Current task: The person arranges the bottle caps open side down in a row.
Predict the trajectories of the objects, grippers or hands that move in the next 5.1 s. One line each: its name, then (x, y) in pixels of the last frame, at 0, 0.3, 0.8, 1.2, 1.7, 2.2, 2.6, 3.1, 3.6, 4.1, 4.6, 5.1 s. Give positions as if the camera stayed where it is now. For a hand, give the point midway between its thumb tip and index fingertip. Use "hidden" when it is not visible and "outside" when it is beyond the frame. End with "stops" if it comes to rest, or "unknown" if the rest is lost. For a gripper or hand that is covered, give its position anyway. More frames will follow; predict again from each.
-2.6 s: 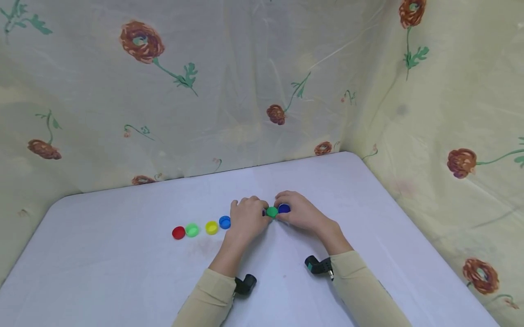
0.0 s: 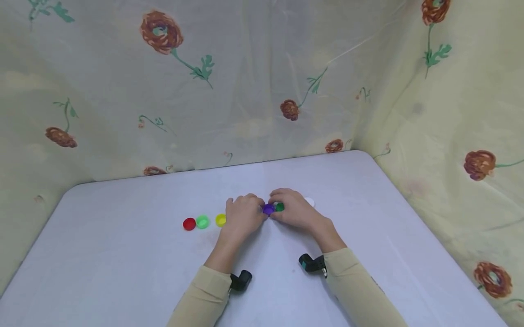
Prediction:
purple bottle cap: (269, 210) (268, 210) (270, 208) (270, 204) (271, 202) (268, 200) (267, 199) (267, 200) stops

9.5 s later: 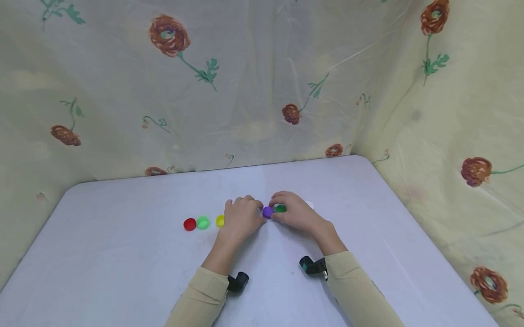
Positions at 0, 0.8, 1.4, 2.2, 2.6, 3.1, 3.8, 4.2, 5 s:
left hand: (270, 210) (263, 208) (259, 209) (256, 210) (257, 210) (257, 210) (258, 207) stops
right hand: (276, 208) (272, 207) (267, 208) (263, 209) (262, 209) (261, 209) (262, 207) stops

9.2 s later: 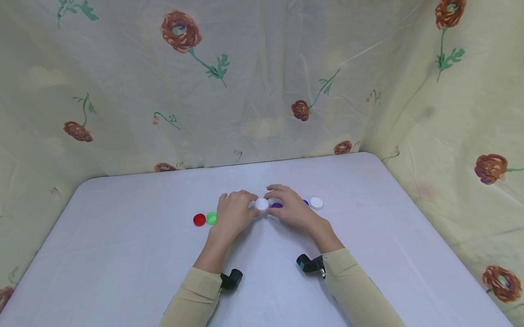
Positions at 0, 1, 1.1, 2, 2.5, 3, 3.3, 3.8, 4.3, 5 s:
left hand: (266, 203) (266, 206) (266, 206) (266, 206) (264, 206) (258, 207) (254, 207) (249, 209) stops
right hand: (271, 202) (272, 205) (272, 205) (271, 205) (269, 204) (263, 205) (260, 206) (255, 206) stops

